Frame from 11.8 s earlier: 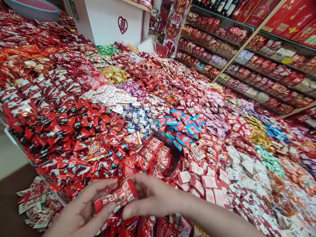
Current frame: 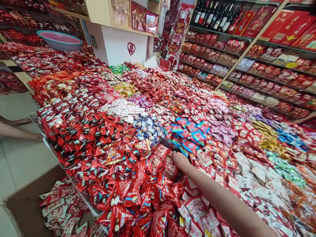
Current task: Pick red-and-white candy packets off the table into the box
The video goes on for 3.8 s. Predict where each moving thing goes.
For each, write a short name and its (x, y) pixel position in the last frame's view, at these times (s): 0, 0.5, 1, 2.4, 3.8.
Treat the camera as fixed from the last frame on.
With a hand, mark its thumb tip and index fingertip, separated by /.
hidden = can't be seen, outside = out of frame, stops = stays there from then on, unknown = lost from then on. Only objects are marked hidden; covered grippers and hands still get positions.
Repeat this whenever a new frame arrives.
bunch of red-and-white candy packets: hidden hidden (85, 209) outside (123, 207)
shiny red wrapped candy: hidden hidden (112, 204) (155, 215) hidden
right hand: (174, 154)/(173, 158) (170, 155)/(171, 157) (113, 218)/(119, 189) (155, 225)/(155, 213) (134, 216)/(141, 214)

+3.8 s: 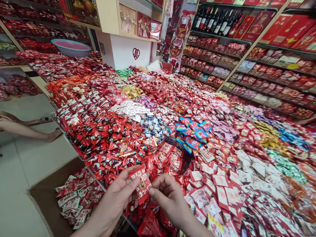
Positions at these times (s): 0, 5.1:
bunch of red-and-white candy packets: (140, 184) (74, 228)
left hand: (140, 176)/(142, 164) (76, 225)/(82, 218)
right hand: (150, 190)/(155, 191) outside

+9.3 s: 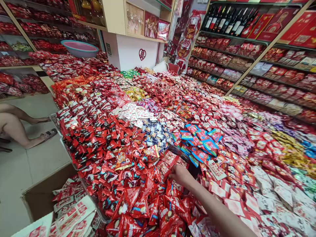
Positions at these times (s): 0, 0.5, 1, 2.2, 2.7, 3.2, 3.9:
bunch of red-and-white candy packets: hidden outside (103, 228) hidden hidden outside outside
right hand: (173, 174)/(174, 175) (123, 200)/(126, 202) outside (181, 160)/(182, 154) (178, 155)/(178, 153) (151, 185)/(151, 184) (126, 232)/(120, 228)

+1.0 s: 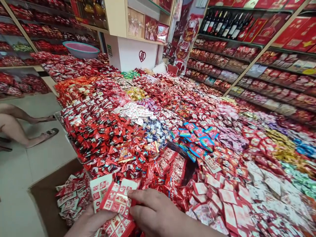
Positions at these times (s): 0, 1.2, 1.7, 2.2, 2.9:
bunch of red-and-white candy packets: (112, 205) hidden hidden (99, 218) (112, 228)
right hand: (138, 225)/(128, 213) (180, 155)/(181, 150) (177, 151)/(177, 149) (152, 173)/(152, 173) (133, 203)/(127, 202)

